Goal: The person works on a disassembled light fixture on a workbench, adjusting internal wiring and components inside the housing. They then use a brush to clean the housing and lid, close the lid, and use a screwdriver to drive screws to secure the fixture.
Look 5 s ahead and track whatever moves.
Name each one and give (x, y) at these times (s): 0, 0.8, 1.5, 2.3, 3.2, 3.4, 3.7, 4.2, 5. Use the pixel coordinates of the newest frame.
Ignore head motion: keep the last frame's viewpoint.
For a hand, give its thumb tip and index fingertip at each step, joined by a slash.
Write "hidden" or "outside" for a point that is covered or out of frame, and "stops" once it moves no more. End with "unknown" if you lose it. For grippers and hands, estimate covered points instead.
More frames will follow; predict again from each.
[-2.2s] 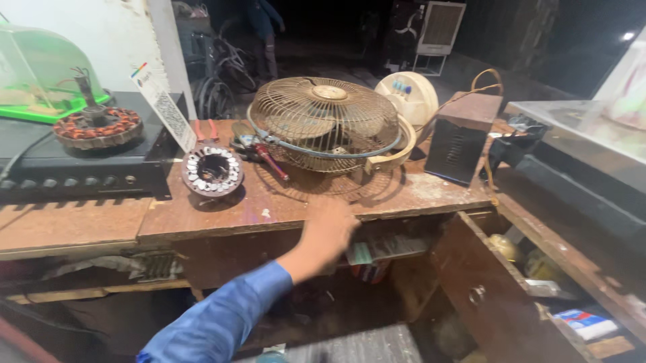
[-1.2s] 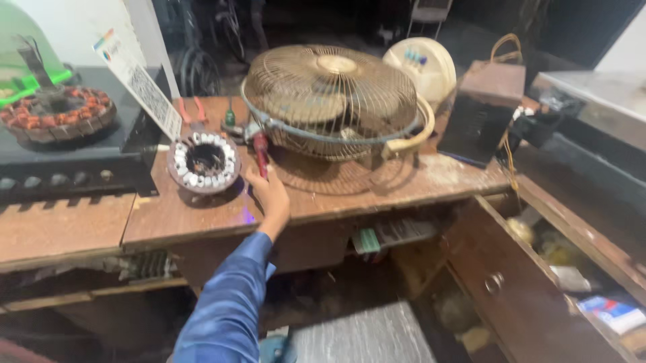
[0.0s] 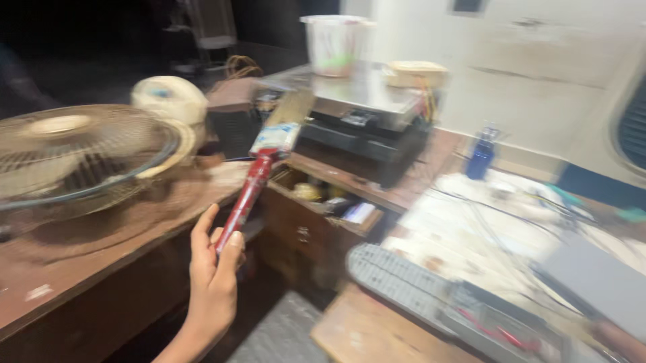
red-handled paintbrush: (261, 166) (554, 270) (530, 269) (487, 305) (484, 312) (482, 314) (486, 310) (518, 302) (573, 362)
left hand: (237, 240)/(219, 210) (454, 302)/(441, 267) (434, 256)/(414, 228) (401, 324)/(368, 289) (473, 329)/(490, 293) (460, 320)/(487, 291) (470, 311)/(486, 272) (504, 291)/(481, 256) (543, 357)/(508, 297)

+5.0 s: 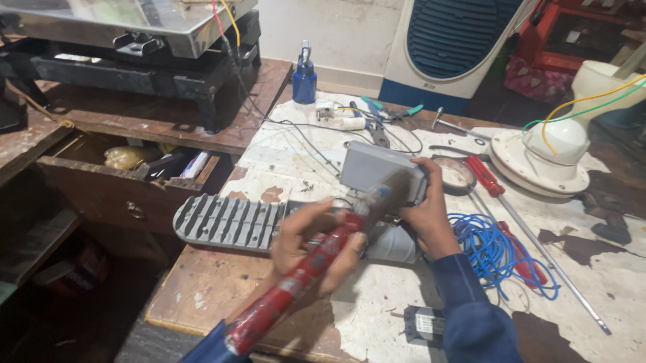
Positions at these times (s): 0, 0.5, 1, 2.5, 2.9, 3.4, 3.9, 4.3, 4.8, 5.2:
red-handled paintbrush: (341, 232) (362, 248) (338, 231) (296, 197) (321, 210) (303, 207) (324, 192) (331, 189) (381, 241) (362, 237)
left hand: (350, 234)/(316, 197) (374, 252)/(331, 211) (354, 238)/(344, 198) (316, 194)/(289, 170) (341, 218)/(328, 185) (322, 196)/(290, 155) (344, 185)/(317, 141) (350, 190)/(311, 142) (376, 242)/(346, 216) (368, 258)/(360, 228)

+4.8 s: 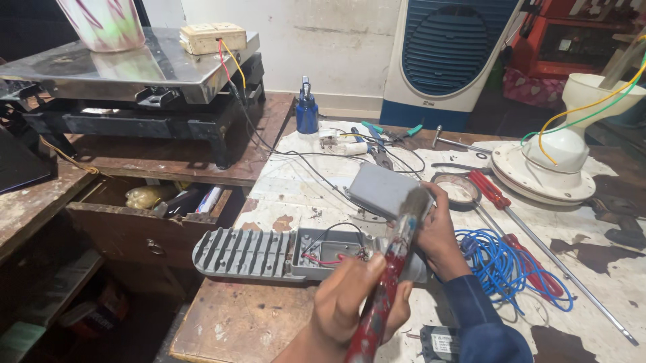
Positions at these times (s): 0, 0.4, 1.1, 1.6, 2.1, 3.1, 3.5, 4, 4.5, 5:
red-handled paintbrush: (394, 262) (376, 259) (397, 216) (321, 198) (298, 196) (291, 194) (296, 197) (296, 192) (298, 195) (258, 205)
gray light fixture lid: (389, 192) (388, 194) (376, 190) (396, 191) (391, 190) (393, 203) (395, 204) (391, 203) (394, 205) (398, 190)
left hand: (390, 263)/(359, 240) (384, 279)/(373, 251) (413, 236)/(414, 208) (336, 183)/(315, 164) (314, 173)/(310, 168) (294, 176)/(270, 165) (297, 180)/(281, 168) (299, 171)/(285, 155) (302, 167)/(305, 170) (245, 188)/(228, 181)
right hand: (396, 228)/(421, 183) (395, 233)/(419, 186) (396, 229)/(416, 190) (403, 231)/(426, 174) (411, 231)/(404, 216) (413, 229)/(405, 216) (414, 229)/(408, 215) (412, 230)/(406, 216) (412, 230)/(406, 217) (397, 223)/(422, 185)

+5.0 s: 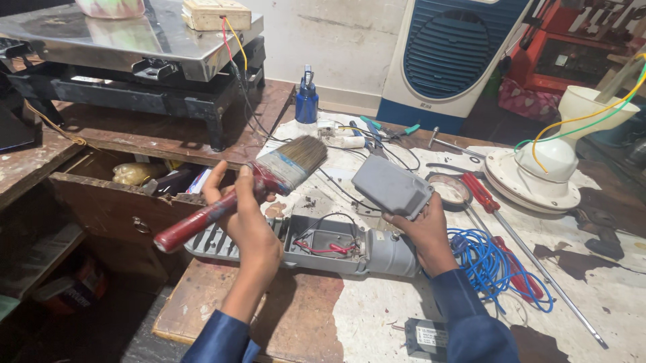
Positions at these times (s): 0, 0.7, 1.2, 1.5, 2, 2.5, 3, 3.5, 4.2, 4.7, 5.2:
red-handled paintbrush: (252, 189) (279, 218) (279, 223) (258, 208) (260, 205) (242, 213) (247, 208) (241, 203) (243, 211) (259, 202) (270, 195)
gray light fixture lid: (392, 187) (388, 183) (390, 184) (389, 185) (388, 184) (381, 195) (381, 195) (378, 194) (379, 194) (382, 192) (387, 190)
left hand: (242, 170)/(224, 162) (272, 198)/(273, 197) (268, 207)/(269, 211) (251, 197)/(254, 201) (246, 192)/(245, 183) (228, 196)/(235, 183) (234, 181)/(226, 170) (228, 185)/(217, 183) (233, 190)/(206, 182) (253, 179)/(229, 167) (264, 176)/(241, 170)
right hand: (388, 219)/(415, 183) (393, 212)/(415, 181) (392, 222)/(420, 180) (395, 223)/(423, 180) (398, 229)/(422, 180) (396, 237)/(410, 182) (398, 239)/(409, 182) (395, 236)/(408, 182) (393, 235)/(409, 183) (390, 233)/(408, 184) (395, 224)/(409, 188)

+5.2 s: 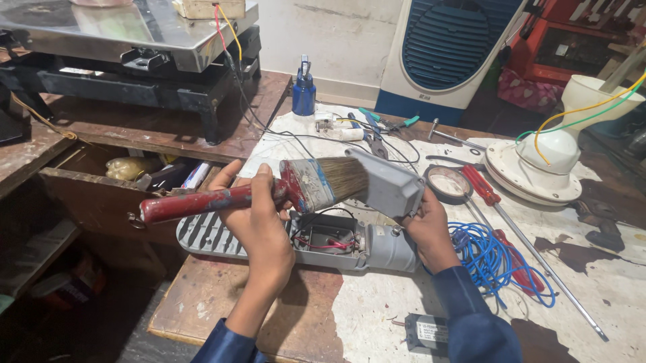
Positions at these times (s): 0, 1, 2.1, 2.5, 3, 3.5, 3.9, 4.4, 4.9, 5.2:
red-handled paintbrush: (268, 191) (268, 182) (330, 193) (288, 179) (301, 186) (303, 183) (291, 191) (302, 191) (299, 238) (324, 250)
gray light fixture lid: (387, 184) (374, 191) (371, 213) (369, 188) (380, 182) (382, 186) (377, 190) (377, 191) stops
left hand: (261, 171)/(236, 164) (283, 176)/(249, 143) (333, 220)/(322, 196) (311, 191)/(284, 175) (326, 200)/(302, 191) (328, 198)/(297, 175) (305, 206)/(281, 191) (316, 200)/(288, 167) (319, 220)/(301, 192) (315, 235)/(313, 199)
right hand: (395, 217)/(409, 181) (397, 194)/(394, 199) (377, 231)/(385, 210) (383, 222)/(391, 195) (388, 220)/(395, 198) (383, 219)/(393, 195) (381, 217)/(392, 193) (378, 216)/(395, 195) (376, 218)/(393, 198) (374, 218)/(391, 199)

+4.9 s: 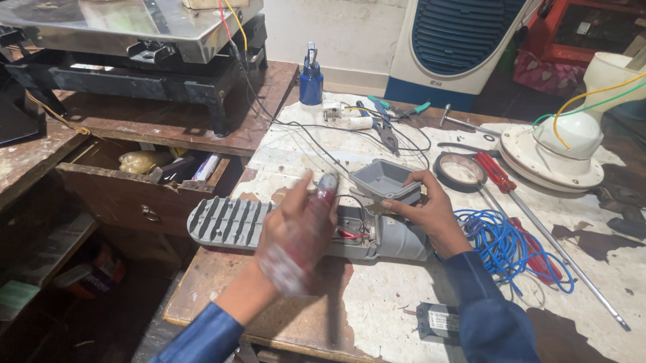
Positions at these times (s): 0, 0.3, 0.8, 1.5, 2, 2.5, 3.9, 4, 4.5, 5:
red-handled paintbrush: (308, 227) (333, 239) (299, 186) (270, 190) (301, 188) (276, 207) (309, 201) (307, 210) (305, 215) (333, 201)
gray light fixture lid: (385, 183) (385, 184) (384, 185) (396, 175) (405, 164) (392, 174) (396, 176) (395, 176) (388, 184) (387, 186)
left hand: (328, 209)/(308, 180) (324, 224)/(321, 187) (308, 198)/(283, 155) (296, 191)/(265, 160) (315, 200)/(295, 172) (304, 208)/(281, 188) (339, 209)/(333, 200) (334, 216)/(323, 198) (325, 223)/(317, 199) (335, 212)/(316, 169)
right hand: (386, 207)/(403, 186) (384, 206)/(402, 187) (385, 207)/(401, 187) (401, 189)/(419, 178) (430, 175)/(433, 173) (433, 172)/(431, 166) (420, 177)/(428, 170) (420, 177)/(427, 170) (418, 180)/(420, 173) (425, 190)/(422, 173)

